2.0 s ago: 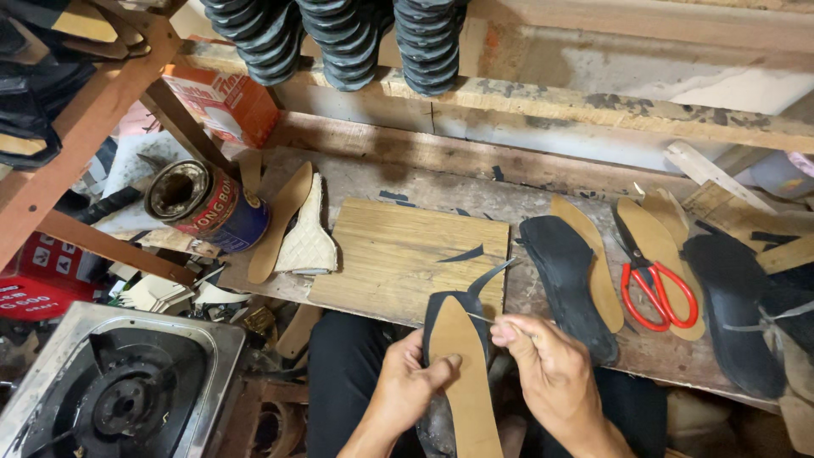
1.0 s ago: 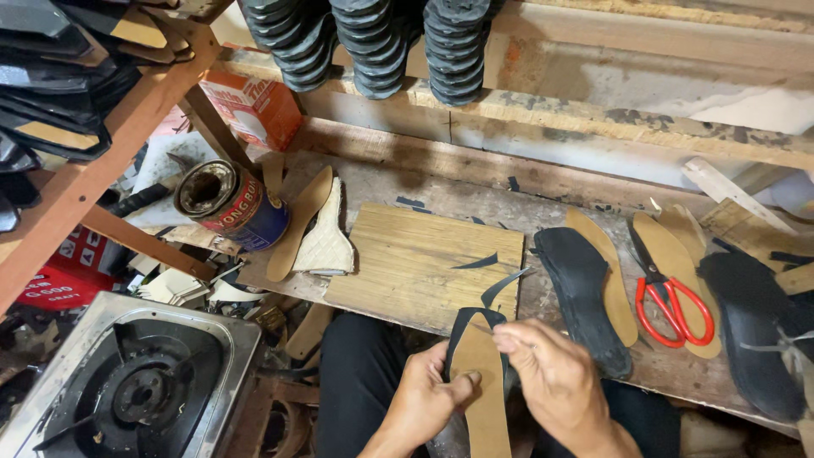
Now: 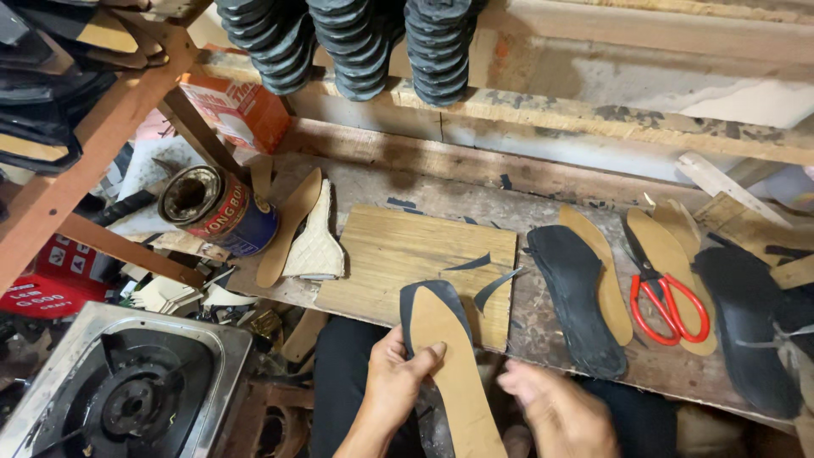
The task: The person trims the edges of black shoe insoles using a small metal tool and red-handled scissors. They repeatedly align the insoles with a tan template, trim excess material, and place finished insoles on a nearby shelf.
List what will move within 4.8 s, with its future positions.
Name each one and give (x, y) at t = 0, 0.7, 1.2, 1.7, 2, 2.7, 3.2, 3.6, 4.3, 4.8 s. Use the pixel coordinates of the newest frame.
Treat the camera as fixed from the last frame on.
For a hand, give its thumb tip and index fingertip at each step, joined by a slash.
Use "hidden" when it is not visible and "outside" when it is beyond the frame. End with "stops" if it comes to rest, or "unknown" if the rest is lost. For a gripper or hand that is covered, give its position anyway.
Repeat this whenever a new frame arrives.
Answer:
tan pointed insole template: (457, 371) (508, 302) (508, 303) (508, 303) (508, 303) (508, 303) (508, 303) (508, 303) (449, 318) (429, 334)
thin metal marking tool: hidden hidden hidden (486, 381) (486, 381) hidden hidden hidden (483, 323) (500, 352)
black insole: (438, 361) (440, 357) (445, 339) (439, 325) (437, 326) (417, 271) (422, 251) stops
black insole: (575, 298) (575, 298) (575, 298) (575, 298) (575, 298) (575, 298) (570, 288) (442, 323) (423, 320) (422, 305)
left hand: (442, 345)/(441, 332) (406, 321)/(423, 318) (453, 360)/(449, 334) (446, 343)/(436, 333) (445, 345)/(438, 332) (419, 288)/(417, 270) (415, 265)/(384, 239) (455, 342)/(457, 323) (450, 357)/(442, 320) (425, 328)/(425, 310)
right hand: (525, 385)/(519, 363) (507, 351)/(525, 301) (494, 396)/(504, 337) (505, 393)/(503, 383) (499, 388)/(502, 379) (555, 353)/(557, 334) (571, 335)/(597, 297) (521, 347)/(522, 318) (479, 382)/(480, 337) (497, 390)/(496, 354)

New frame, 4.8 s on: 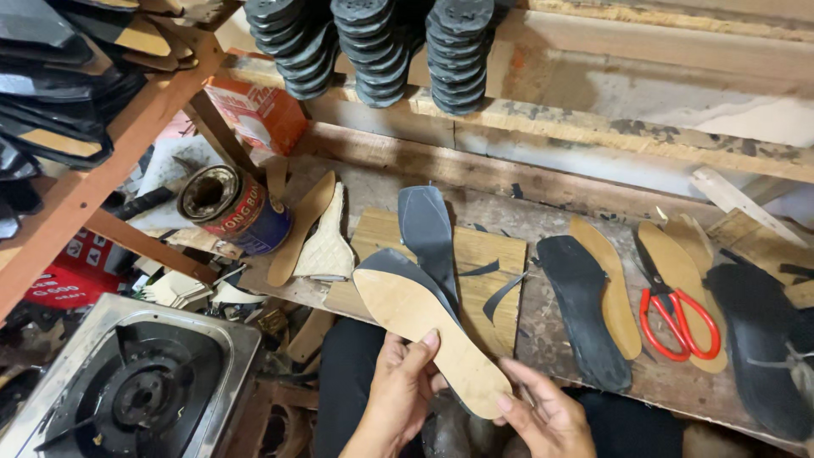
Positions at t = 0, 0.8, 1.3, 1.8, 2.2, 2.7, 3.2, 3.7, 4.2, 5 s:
tan pointed insole template: (435, 340) (439, 350) (441, 349) (444, 347) (446, 347) (446, 347) (453, 371) (480, 402) (477, 399) (458, 387)
thin metal marking tool: (505, 361) (527, 402) (529, 403) (530, 404) (532, 405) (532, 405) (544, 378) (468, 390) (484, 348) (477, 371)
black insole: (430, 310) (435, 333) (437, 336) (438, 337) (440, 337) (440, 337) (446, 357) (477, 390) (473, 388) (449, 374)
left hand: (432, 333)/(431, 315) (425, 329)/(420, 313) (423, 325)/(422, 313) (420, 321)/(423, 313) (424, 322)/(423, 313) (424, 320)/(423, 311) (441, 342)/(443, 334) (491, 396)/(488, 376) (481, 391)/(487, 379) (456, 370)/(459, 360)
right hand: (501, 399)/(501, 362) (491, 415)/(495, 386) (495, 410)/(498, 385) (498, 412)/(499, 388) (498, 414)/(499, 388) (498, 413)/(499, 388) (531, 394)/(530, 361) (481, 399)/(478, 385) (495, 357)/(497, 344) (504, 396)/(505, 386)

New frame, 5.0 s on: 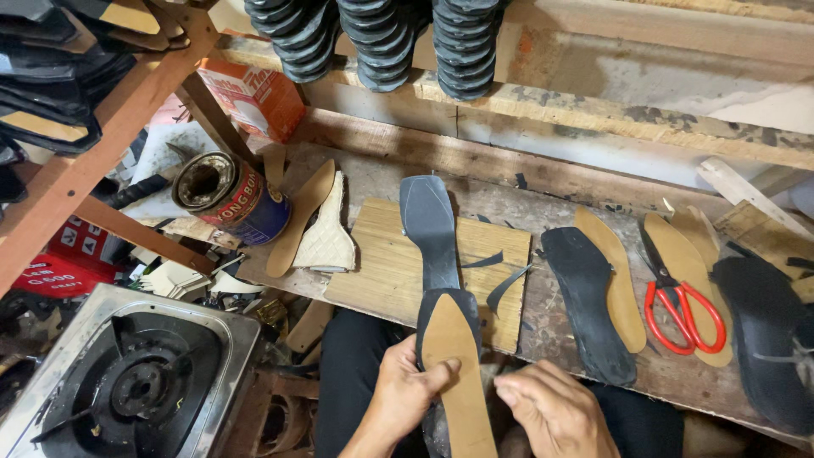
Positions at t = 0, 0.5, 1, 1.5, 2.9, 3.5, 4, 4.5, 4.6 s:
tan pointed insole template: (459, 379) (480, 393) (473, 385) (458, 364) (531, 308) stops
thin metal marking tool: (479, 363) (474, 378) (502, 337) (476, 368) hidden (463, 318) (455, 243) hidden hidden
black insole: (450, 366) (475, 381) (465, 374) (444, 354) (448, 342) (431, 315) (438, 242) stops
left hand: (457, 362)/(460, 351) (482, 385)/(486, 373) (472, 375)/(478, 361) (446, 341)/(446, 329) (421, 317)/(429, 311) (405, 306)/(419, 302) (398, 320)/(402, 297) (412, 326)/(423, 306) (427, 327)/(438, 308)
right hand: (505, 388)/(506, 378) (481, 387)/(481, 370) (524, 353)/(520, 340) (468, 439)/(484, 389) (514, 397)/(516, 395) (455, 381)/(455, 335) (430, 288)/(444, 249) (570, 322)/(606, 284) (573, 328)/(609, 288)

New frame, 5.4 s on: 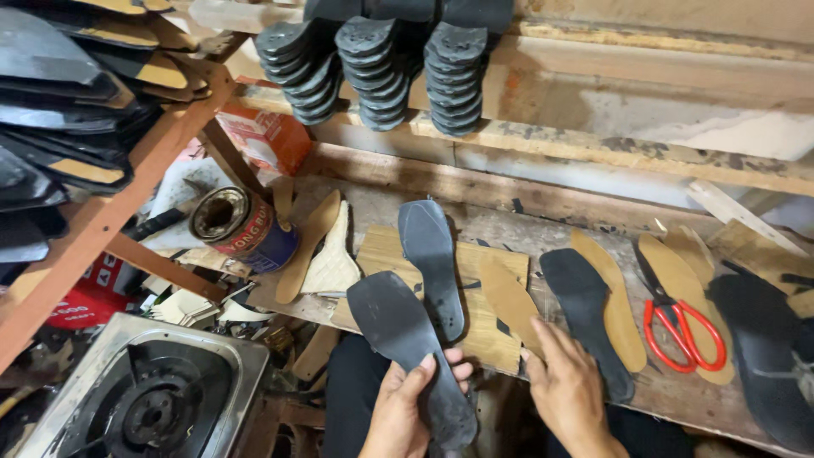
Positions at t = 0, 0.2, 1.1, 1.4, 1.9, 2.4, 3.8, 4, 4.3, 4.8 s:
tan pointed insole template: (520, 317) (520, 318) (433, 371) (430, 375) (437, 372) (439, 373) (440, 370) (440, 369) (444, 369) (450, 370)
thin metal marking tool: hidden (564, 306) (535, 421) (531, 424) (532, 429) (535, 431) (534, 429) (535, 428) (538, 431) (540, 435)
black insole: (416, 355) (424, 352) (428, 342) (433, 359) (430, 361) (432, 364) (435, 361) (434, 359) (437, 358) (442, 360)
left hand: (430, 360)/(439, 347) (437, 356)/(441, 332) (409, 352)/(408, 330) (409, 344)/(408, 334) (418, 346)/(412, 337) (411, 346)/(413, 336) (413, 343)/(414, 334) (413, 342)/(415, 333) (417, 340)/(418, 332) (422, 341)/(423, 334)
right hand: (524, 353)/(539, 316) (527, 347)/(552, 304) (495, 418)/(500, 403) (489, 424)/(495, 417) (493, 432)/(496, 420) (493, 433)/(495, 422) (492, 434)/(495, 423) (494, 434)/(495, 422) (497, 436)/(498, 423) (500, 437)/(501, 427)

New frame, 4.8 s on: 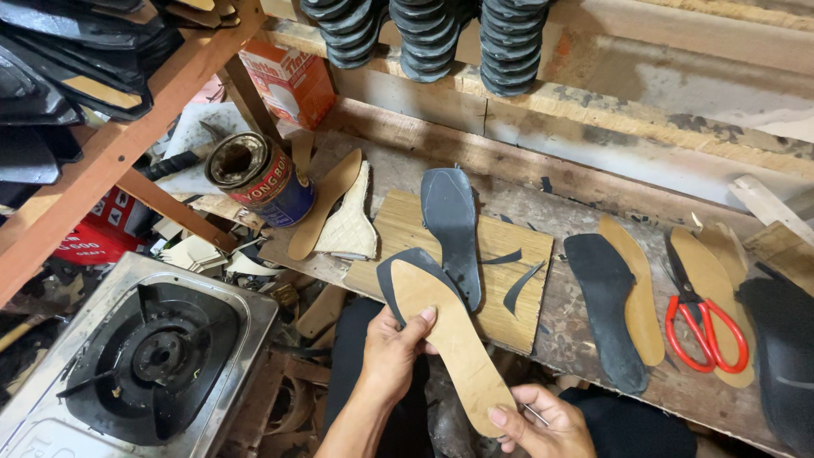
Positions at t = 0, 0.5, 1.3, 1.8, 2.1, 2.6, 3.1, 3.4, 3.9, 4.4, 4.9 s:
tan pointed insole template: (455, 343) (460, 359) (490, 394) (483, 389) (471, 378) (476, 380) (479, 387) (482, 388) (476, 384) (458, 360) (536, 313)
thin metal marking tool: (535, 415) (517, 402) (477, 376) (523, 332) (503, 342) (487, 372) (514, 341) (518, 343) (511, 340) (504, 381) (504, 386)
black insole: (448, 333) (453, 348) (487, 387) (483, 381) (466, 368) (475, 372) (479, 379) (482, 380) (474, 375) (454, 349) (460, 349)
left hand: (429, 312)/(431, 305) (442, 325)/(445, 319) (490, 383)/(494, 375) (484, 382)/(488, 375) (469, 368)/(474, 360) (473, 378)/(479, 365) (475, 385)/(488, 368) (477, 385)/(490, 363) (471, 378)/(482, 359) (445, 339)/(449, 330) (430, 322)/(442, 325)
right hand: (496, 413)/(497, 403) (540, 402)/(543, 367) (490, 386)/(487, 372) (521, 339)/(518, 324) (523, 358)/(516, 347) (503, 383)/(496, 371) (517, 345)/(512, 333) (524, 349)/(518, 336) (529, 352)/(522, 340) (488, 414)/(492, 384) (539, 368)/(554, 324)

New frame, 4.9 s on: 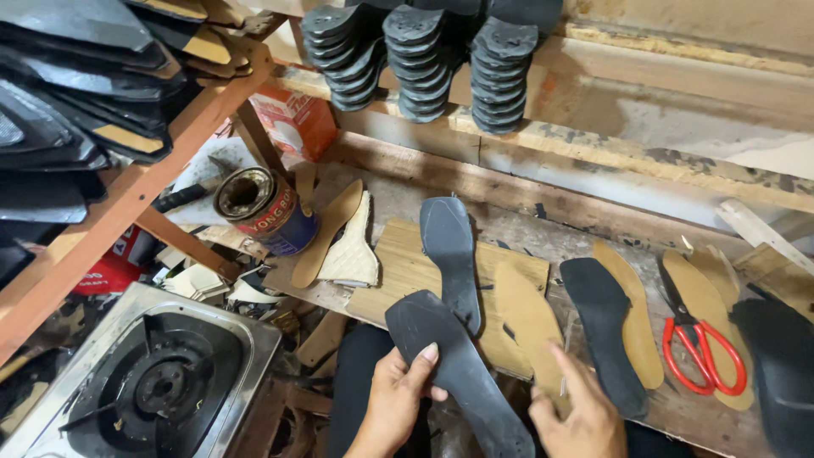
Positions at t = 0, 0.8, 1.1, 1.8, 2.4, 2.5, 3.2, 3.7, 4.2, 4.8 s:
tan pointed insole template: (537, 337) (549, 343) (549, 343) (549, 343) (549, 343) (549, 343) (540, 330) (497, 339) (444, 359) (439, 369)
thin metal marking tool: (507, 413) (507, 425) (498, 378) (479, 278) (517, 302) (526, 308) (569, 336) (546, 351) (510, 411) (517, 405)
black insole: (462, 375) (457, 371) (458, 372) (454, 263) stops
black insole: (603, 332) (603, 332) (603, 332) (603, 332) (594, 319) (595, 318) (435, 361) (457, 358) (438, 346) (441, 355)
left hand: (431, 348)/(444, 350) (427, 343)/(437, 341) (425, 342)/(434, 340) (404, 342)/(408, 321) (406, 348)/(413, 329) (422, 340)/(432, 320) (448, 362)/(458, 350) (450, 364)/(450, 324) (435, 347)/(441, 322) (416, 335)/(411, 319)
right hand: (543, 393)/(555, 348) (519, 433)/(523, 430) (505, 452)/(510, 436) (451, 315)/(466, 281) (578, 349)/(607, 318) (587, 357)/(619, 324) (531, 375)/(557, 336) (506, 398)/(525, 355) (492, 420)/(491, 399) (493, 426)/(500, 402)

